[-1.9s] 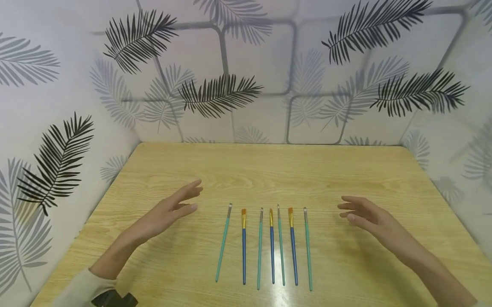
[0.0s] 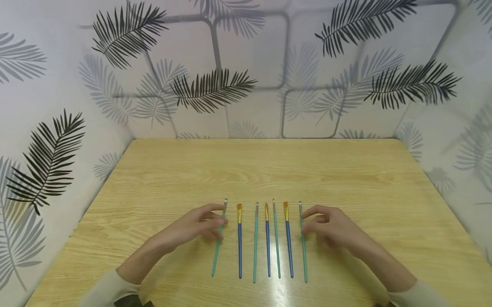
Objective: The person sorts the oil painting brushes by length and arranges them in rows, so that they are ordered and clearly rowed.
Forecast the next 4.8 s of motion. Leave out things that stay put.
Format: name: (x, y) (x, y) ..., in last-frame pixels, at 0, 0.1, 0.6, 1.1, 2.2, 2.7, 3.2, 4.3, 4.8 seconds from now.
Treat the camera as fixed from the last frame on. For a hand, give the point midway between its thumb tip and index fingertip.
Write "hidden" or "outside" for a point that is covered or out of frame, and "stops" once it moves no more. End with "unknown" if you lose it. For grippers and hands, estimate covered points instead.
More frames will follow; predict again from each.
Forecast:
left hand: (227, 209) (229, 210) (235, 216) (239, 222) (243, 229) (243, 228) (243, 228) (244, 228) (245, 222)
right hand: (299, 217) (297, 217) (291, 217) (290, 219) (287, 223) (287, 224) (285, 228) (286, 230) (291, 226)

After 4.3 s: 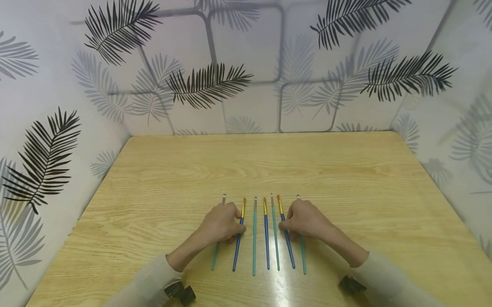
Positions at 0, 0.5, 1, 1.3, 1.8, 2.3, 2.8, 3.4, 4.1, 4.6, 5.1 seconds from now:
blue paintbrush with gold ferrule: (240, 234) (239, 232) (237, 225) (236, 218) (236, 214) (235, 210) (235, 202) (236, 193) (233, 182) (233, 178) (234, 172)
blue paintbrush with gold ferrule: (286, 231) (288, 229) (289, 221) (287, 217) (287, 212) (284, 205) (280, 197) (276, 188) (272, 178) (269, 175) (267, 170)
left hand: (243, 223) (243, 217) (240, 208) (240, 202) (240, 198) (238, 193) (238, 187) (239, 179) (236, 171) (237, 169) (237, 163)
right hand: (284, 224) (289, 220) (286, 212) (284, 210) (285, 205) (281, 199) (278, 192) (275, 183) (271, 174) (268, 170) (266, 167)

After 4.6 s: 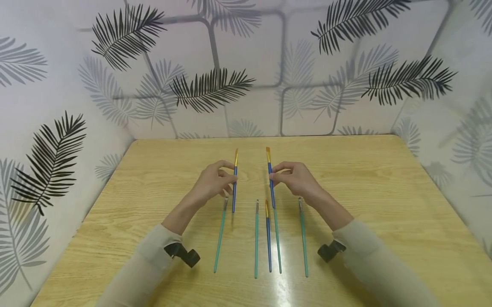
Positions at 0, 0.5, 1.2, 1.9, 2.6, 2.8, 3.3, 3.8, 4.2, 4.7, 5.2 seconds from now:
blue paintbrush with gold ferrule: (235, 181) (236, 175) (237, 169) (237, 167) (237, 170) (237, 172) stops
blue paintbrush with gold ferrule: (271, 177) (269, 173) (264, 170) (260, 168) (256, 170) (254, 172) (253, 174) stops
left hand: (239, 171) (239, 166) (241, 161) (241, 159) (240, 164) stops
right hand: (270, 173) (268, 170) (264, 166) (259, 165) (255, 168) stops

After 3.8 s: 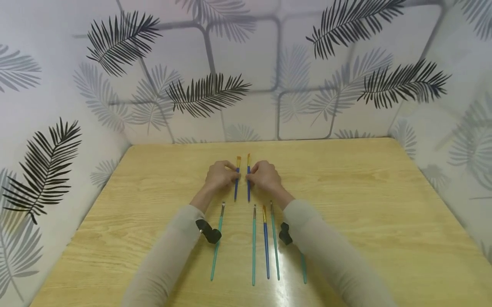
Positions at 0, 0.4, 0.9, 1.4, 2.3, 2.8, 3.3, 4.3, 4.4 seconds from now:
left hand: (240, 171) (240, 171) (240, 172) (237, 170) (238, 169) (239, 173) (239, 175) (239, 185) (238, 186)
right hand: (250, 174) (250, 175) (250, 175) (251, 173) (253, 172) (256, 174) (257, 177) (262, 186) (262, 187)

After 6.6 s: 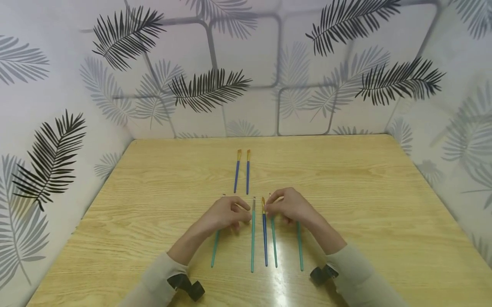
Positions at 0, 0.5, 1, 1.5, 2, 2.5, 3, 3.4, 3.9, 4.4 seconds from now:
blue paintbrush with gold ferrule: (264, 231) (264, 231) (265, 231) (264, 230) (264, 231) (263, 232) (263, 230) (264, 228) (265, 221) (265, 214)
long teal paintbrush: (253, 235) (253, 235) (253, 234) (253, 234) (254, 234) (252, 233) (251, 232) (248, 231) (244, 230) (241, 228)
left hand: (252, 209) (253, 215) (254, 216) (256, 217) (256, 217) (255, 219) (252, 220) (249, 221) (247, 219) (243, 214)
right hand: (265, 204) (264, 209) (264, 211) (263, 214) (261, 220) (262, 223) (262, 222) (264, 219) (264, 211) (264, 203)

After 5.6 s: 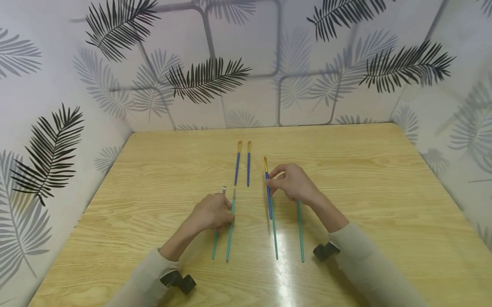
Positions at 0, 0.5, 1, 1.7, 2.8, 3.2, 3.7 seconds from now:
blue paintbrush with gold ferrule: (268, 188) (268, 181) (268, 177) (270, 174) (267, 167) stops
left hand: (234, 208) (233, 214) (227, 213) (233, 214) (240, 204) (250, 207) (265, 209)
right hand: (266, 178) (267, 173) (266, 171) (269, 168) (266, 162) stops

